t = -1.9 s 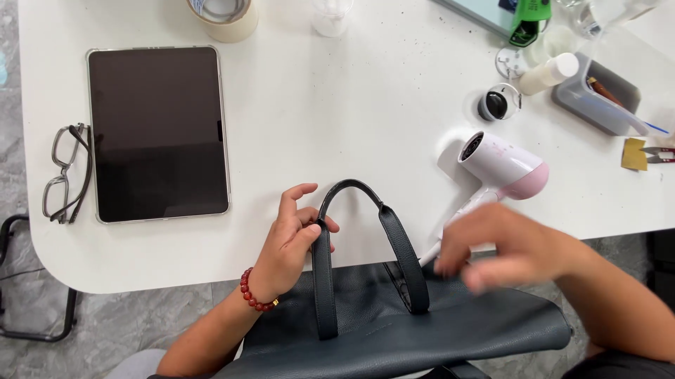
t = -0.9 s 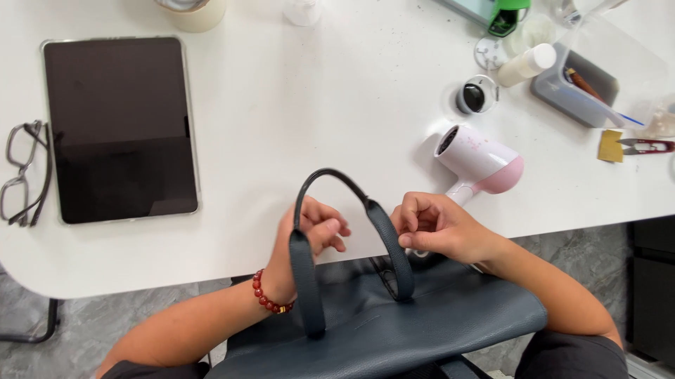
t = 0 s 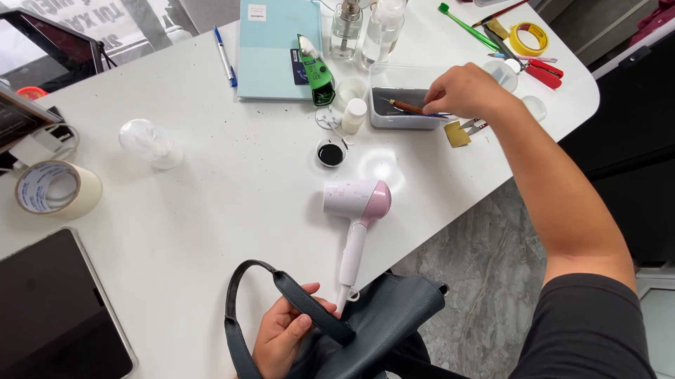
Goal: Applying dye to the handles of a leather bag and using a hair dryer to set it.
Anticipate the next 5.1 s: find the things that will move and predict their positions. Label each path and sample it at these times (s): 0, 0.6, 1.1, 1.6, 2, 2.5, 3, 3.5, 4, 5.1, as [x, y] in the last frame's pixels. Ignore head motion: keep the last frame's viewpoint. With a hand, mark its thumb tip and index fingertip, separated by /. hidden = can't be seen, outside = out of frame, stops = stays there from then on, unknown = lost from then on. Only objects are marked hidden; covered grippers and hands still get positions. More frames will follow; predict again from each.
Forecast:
dark blue leather handbag: [364, 332] [372, 330] [371, 333] [374, 334] [375, 330] [373, 331] [344, 356] [328, 373] [337, 372] [344, 338]
wooden-handled dye applicator: [409, 107] [418, 98] [413, 90] [411, 91] [422, 82] [433, 82] [421, 88] [421, 94] [427, 91] [352, 133]
left hand: [307, 313]/[316, 286] [310, 314]/[319, 287] [315, 313]/[322, 288] [318, 314]/[325, 289] [320, 312]/[326, 291] [316, 313]/[323, 290] [321, 315]/[325, 288] [323, 317]/[330, 287] [332, 331]/[345, 299] [313, 320]/[333, 303]
right hand: [430, 112]/[430, 105] [431, 104]/[432, 98] [416, 68]/[420, 77] [412, 70]/[418, 79] [427, 59]/[428, 70] [444, 61]/[442, 68] [436, 63]/[435, 79] [434, 78]/[433, 86] [447, 70]/[442, 80] [356, 116]/[363, 126]

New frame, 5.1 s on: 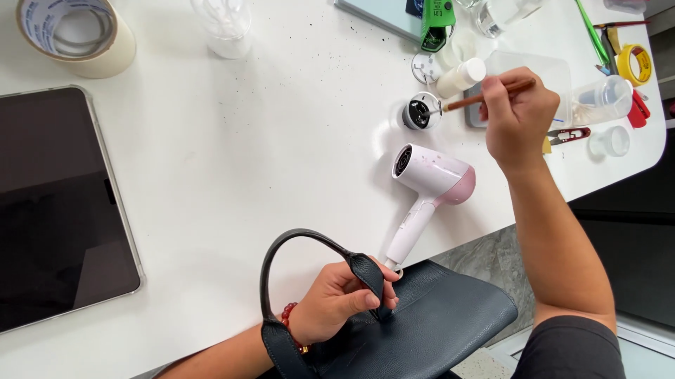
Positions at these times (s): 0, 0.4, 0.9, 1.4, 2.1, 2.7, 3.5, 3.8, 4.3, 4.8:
dark blue leather handbag: [406, 326] [404, 324] [400, 318] [382, 326] [356, 338] [351, 336] [373, 322] [373, 322] [341, 316] [320, 309]
wooden-handled dye applicator: [480, 98] [460, 98] [478, 85] [466, 87] [463, 77] [489, 77] [506, 76] [506, 72] [481, 219] [481, 258]
left hand: [376, 297]/[394, 283] [372, 279]/[382, 269] [358, 283]/[338, 208] [339, 262]/[362, 242] [331, 245]/[357, 236] [329, 244]/[335, 239] [325, 247]/[334, 238] [323, 241]/[332, 234] [323, 228]/[328, 234] [321, 237]/[321, 242]
right hand: [488, 78]/[485, 94] [469, 82]/[470, 97] [495, 59]/[491, 76] [476, 64]/[480, 80] [471, 59]/[474, 72] [511, 63]/[505, 77] [549, 54]/[530, 79] [559, 67]/[540, 82] [533, 188]/[506, 188] [550, 241]/[509, 223]

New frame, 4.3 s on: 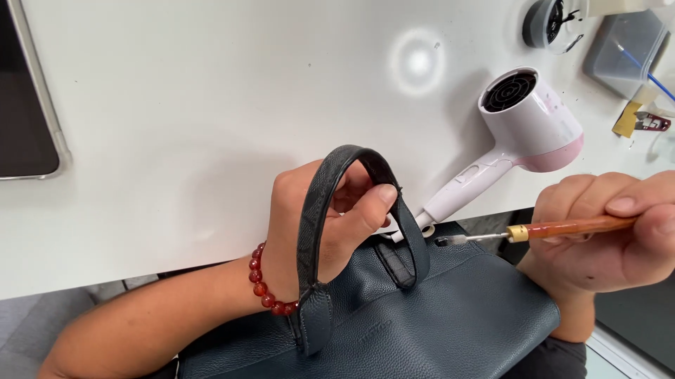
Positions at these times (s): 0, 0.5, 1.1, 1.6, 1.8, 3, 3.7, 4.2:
dark blue leather handbag: [385, 316] [365, 304] [359, 304] [365, 298] [364, 298] [364, 299] [357, 297] [356, 296]
wooden-handled dye applicator: [564, 227] [556, 277] [568, 245] [556, 233] [554, 235] [559, 255] [555, 257] [551, 270]
left hand: [388, 188]/[386, 195] [388, 201]/[380, 207] [389, 218]/[380, 215] [384, 219]/[396, 207] [389, 218]/[398, 205] [391, 224]/[398, 210] [391, 221]/[388, 219] [395, 219]/[390, 215]
right hand: [671, 216]/[626, 203] outside/[629, 253] outside/[632, 225] [668, 230]/[615, 209] [665, 234]/[614, 211] outside/[621, 236] outside/[618, 239] outside/[612, 251]

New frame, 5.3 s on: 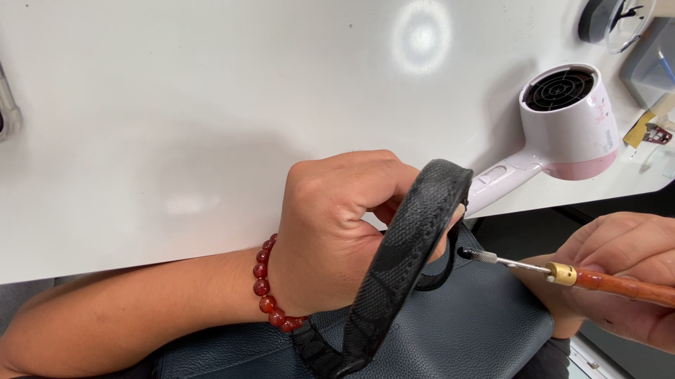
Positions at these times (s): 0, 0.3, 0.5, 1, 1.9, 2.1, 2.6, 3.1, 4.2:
dark blue leather handbag: [395, 326] [390, 325] [388, 323] [388, 322] [387, 323] [387, 324] [387, 323] [389, 326] [422, 320]
wooden-handled dye applicator: [585, 279] [579, 280] [578, 283] [582, 283] [591, 300] [581, 296] [579, 293] [584, 298] [551, 330]
left hand: [459, 214]/[437, 211] [460, 222]/[445, 198] [457, 220]/[443, 197] [455, 220]/[441, 196] [449, 219]/[431, 194] [450, 221]/[432, 196] [454, 215]/[435, 194] [451, 216]/[434, 196] [430, 215]/[447, 222]
right hand: outside/[607, 285] outside/[608, 282] outside/[610, 289] outside/[611, 286] [641, 314]/[620, 306] [611, 305]/[611, 298] [618, 298]/[609, 292] [590, 301]/[598, 299] [589, 318]/[588, 319]

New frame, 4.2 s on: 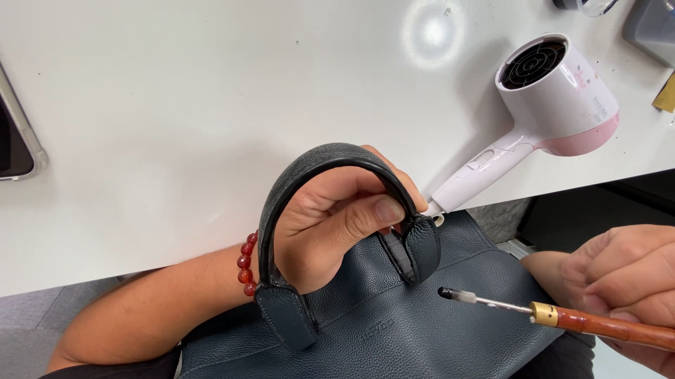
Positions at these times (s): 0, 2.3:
dark blue leather handbag: [385, 314] [324, 325]
left hand: [390, 206]/[413, 212] [387, 180]/[362, 189]

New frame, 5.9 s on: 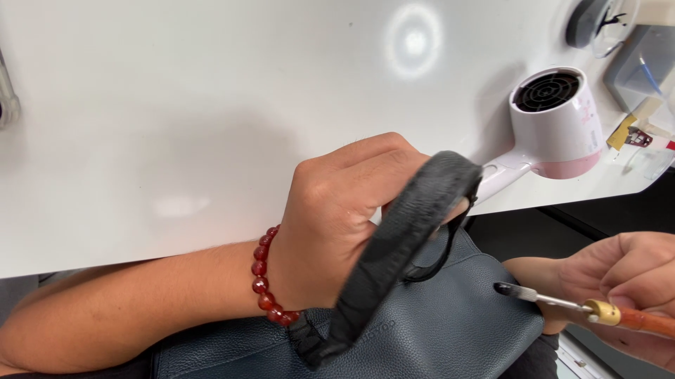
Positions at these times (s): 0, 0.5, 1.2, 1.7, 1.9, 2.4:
dark blue leather handbag: [390, 321] [438, 316] [461, 326] [470, 350] [461, 355] [458, 361]
wooden-handled dye applicator: [601, 313] [581, 315] [560, 296] [595, 253] [627, 239] outside
left hand: [461, 210]/[449, 193] [452, 211]/[458, 227] [456, 215]/[458, 232] [444, 226]/[457, 228] [442, 230]/[454, 226] [418, 219]/[437, 207]
right hand: outside/[625, 316] [635, 320]/[617, 313] [598, 295]/[590, 301] outside/[651, 268] outside outside

